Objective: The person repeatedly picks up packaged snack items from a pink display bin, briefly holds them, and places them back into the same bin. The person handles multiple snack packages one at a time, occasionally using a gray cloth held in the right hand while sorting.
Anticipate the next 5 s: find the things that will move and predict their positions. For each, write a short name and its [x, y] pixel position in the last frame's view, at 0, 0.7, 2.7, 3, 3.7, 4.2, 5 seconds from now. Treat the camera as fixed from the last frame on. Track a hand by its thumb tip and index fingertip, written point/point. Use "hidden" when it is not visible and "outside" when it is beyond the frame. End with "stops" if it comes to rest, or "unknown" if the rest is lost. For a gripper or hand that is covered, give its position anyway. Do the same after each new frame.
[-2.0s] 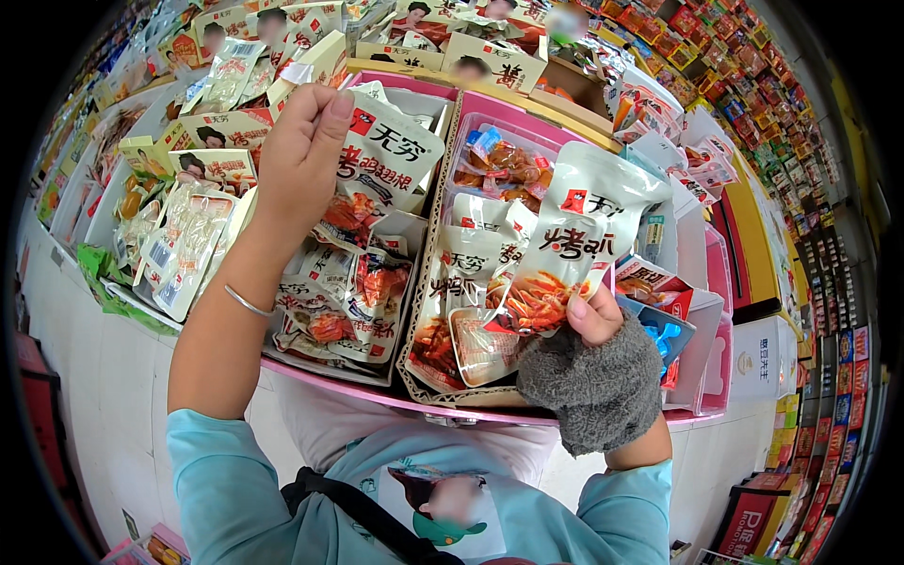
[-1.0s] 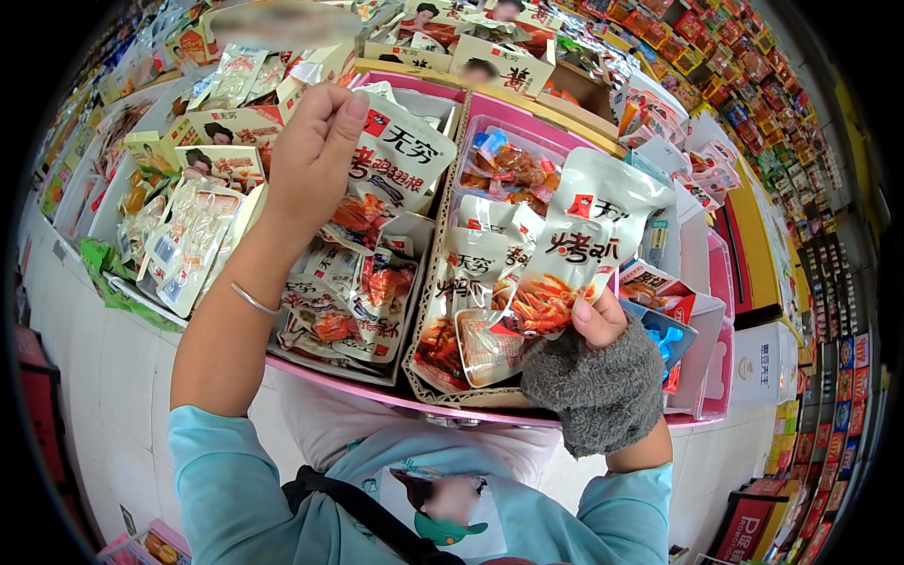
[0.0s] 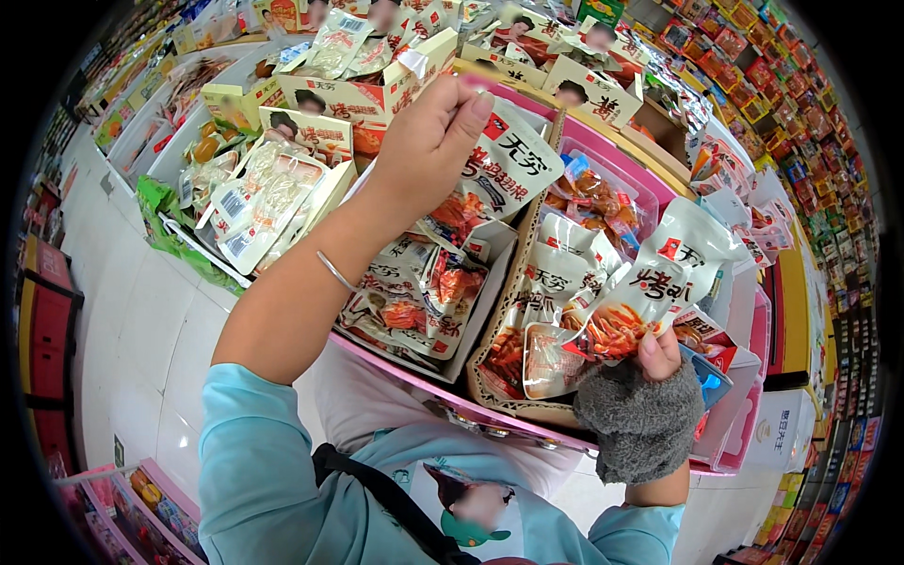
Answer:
roasted chicken feet snack pack: [657, 282] [657, 283] [653, 282] [654, 284] [663, 286] [659, 286] [616, 280]
right hand: [645, 339]/[617, 300] [648, 338]/[615, 301] [642, 339]/[621, 297] [638, 340]/[615, 300] [637, 333]/[610, 301] [631, 333]/[604, 303] [623, 317]/[622, 275]

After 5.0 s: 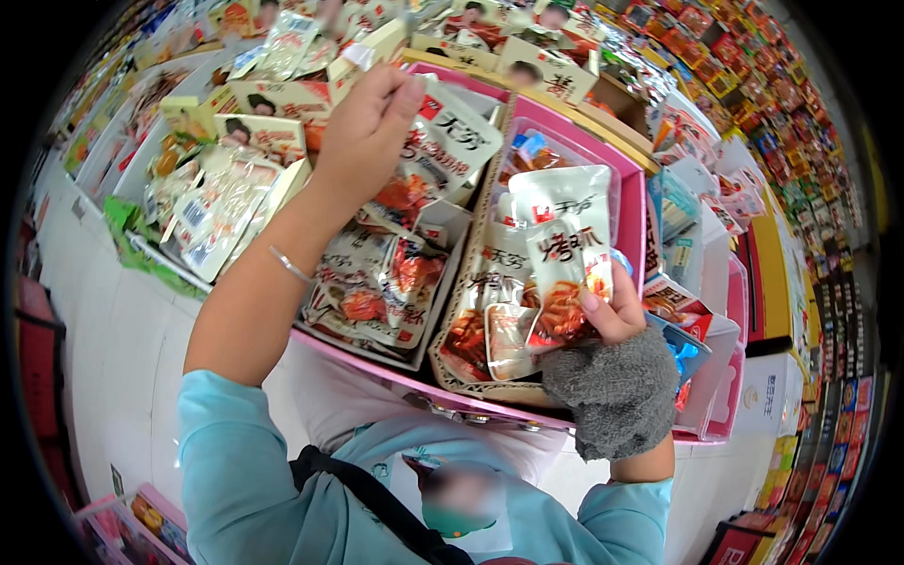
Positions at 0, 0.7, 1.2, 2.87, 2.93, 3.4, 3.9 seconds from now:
roasted chicken feet snack pack: [568, 251] [534, 289] stops
small stack of chicken wing snack packs: [435, 155] [436, 120] [622, 321] [658, 264] stops
left hand: [419, 86]/[414, 98] [399, 56]/[400, 67] [622, 202]/[604, 213] [605, 304]/[625, 179] [599, 303]/[620, 182] [597, 297]/[615, 187] [599, 295]/[612, 182]
right hand: [585, 290]/[582, 249] [595, 278]/[599, 235] [575, 322]/[581, 259] [612, 268]/[609, 227] [609, 270]/[608, 229] [609, 278]/[610, 238] [611, 279]/[610, 240]

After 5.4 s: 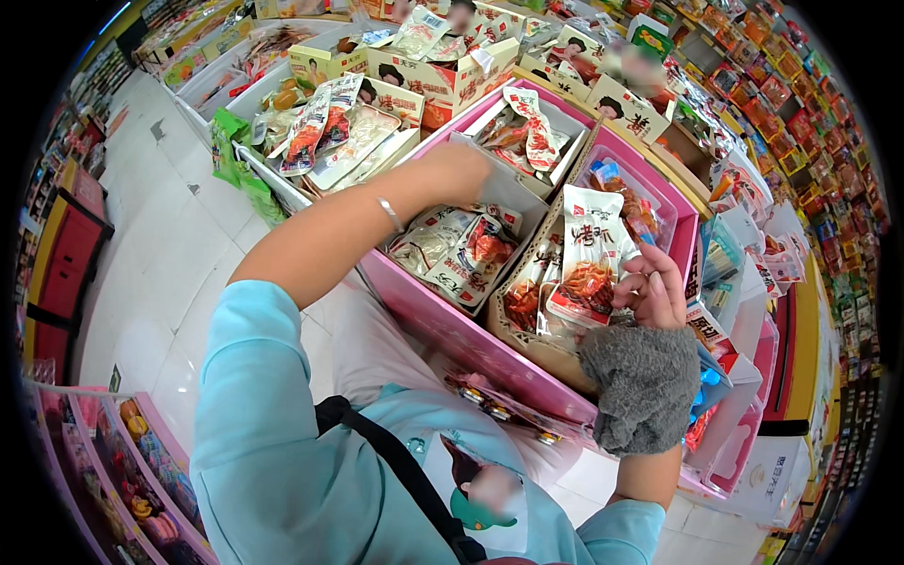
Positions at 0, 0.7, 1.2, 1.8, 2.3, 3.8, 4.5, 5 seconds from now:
chicken wing snack pack: hidden [499, 127] [493, 153] [519, 148] [585, 174] [587, 180] [579, 169] [581, 168]
left hand: [471, 191]/[471, 181] [517, 104]/[514, 137] [533, 142]/[510, 174] [541, 121]/[530, 155] [566, 152]/[532, 166] [571, 160]/[535, 171] [564, 150]/[531, 162] [563, 148]/[528, 159]

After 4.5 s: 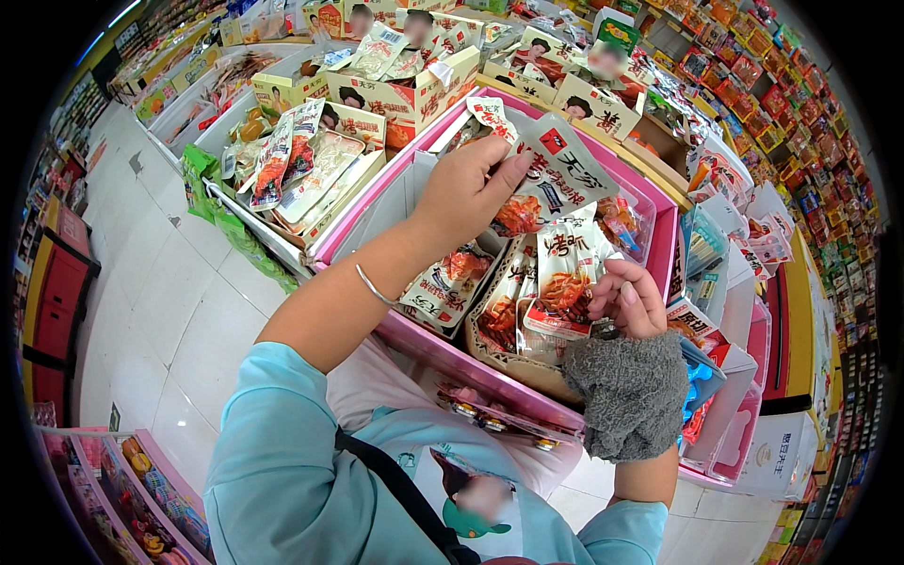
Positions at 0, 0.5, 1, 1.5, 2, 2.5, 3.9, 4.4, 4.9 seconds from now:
gray cloth: [629, 391] [628, 391] [628, 390] [629, 391] [629, 392] [629, 393] [630, 387] [616, 380] [608, 370]
chicken wing snack pack: [548, 178] [550, 177] [480, 135] [312, 140] stops
left hand: [529, 161]/[497, 177] [527, 159]/[493, 175] [462, 114]/[440, 131] [393, 142]/[381, 123] [478, 239]/[439, 235] [471, 269]/[443, 239] [471, 263]/[449, 243] [413, 252]/[413, 231] [409, 225]/[413, 222]

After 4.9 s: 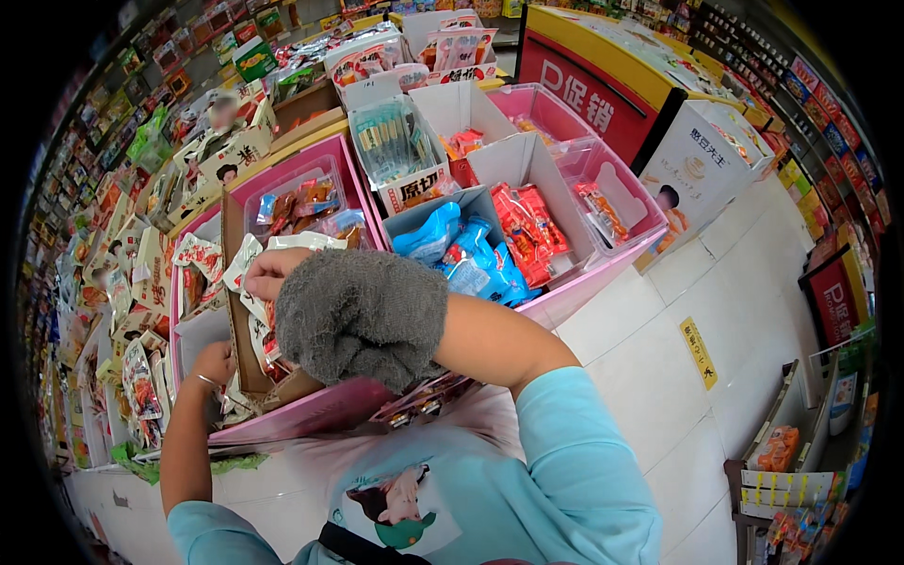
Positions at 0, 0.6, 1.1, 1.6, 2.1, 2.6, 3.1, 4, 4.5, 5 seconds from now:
chicken wing snack pack: hidden hidden [184, 330] [280, 236] [296, 232] [285, 203] [290, 212] [298, 228] stops
chicken wing snack pack: hidden hidden hidden [230, 212] [191, 247] [249, 256] [229, 247] [183, 245] [165, 252] [163, 253]
left hand: [235, 359]/[238, 353] [229, 342]/[222, 349] [156, 314]/[159, 328] [243, 240]/[247, 240] [167, 249]/[185, 230] [278, 292]/[286, 287] [229, 277]/[225, 266] [202, 256]/[204, 247] [167, 257]/[179, 240] [164, 258]/[178, 239]
right hand: [271, 312]/[258, 291] [260, 308]/[257, 291] [273, 271]/[272, 271] [278, 258]/[280, 224] [283, 251]/[282, 223] [295, 216]/[273, 221] unknown

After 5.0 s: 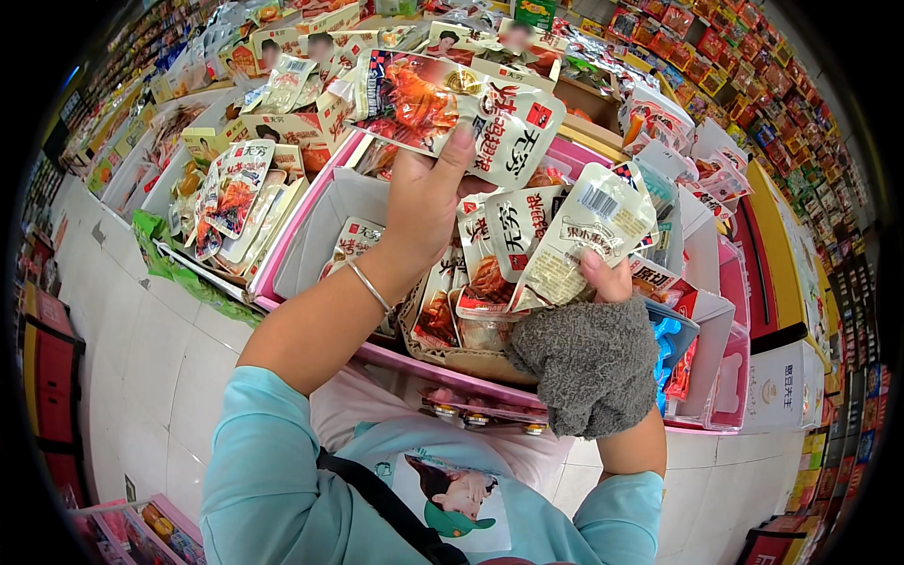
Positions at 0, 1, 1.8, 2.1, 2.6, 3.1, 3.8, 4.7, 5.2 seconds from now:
chicken wing snack pack: [459, 116] [476, 127] [547, 223] [590, 207] hidden hidden hidden [591, 211] [598, 214]
chicken wing snack pack: hidden hidden hidden hidden hidden hidden [371, 268] [363, 225] [349, 205]
left hand: [465, 125]/[483, 121] [484, 141]/[499, 135] [543, 222]/[509, 243] [403, 224]/[379, 239] [412, 241]/[375, 238] [406, 232]/[384, 233] [424, 258]/[398, 274] [413, 117]/[407, 164] [382, 100]/[381, 132]
right hand: [583, 254]/[576, 213] [596, 237]/[570, 207] [552, 258]/[543, 224] [570, 250]/[580, 214] unknown

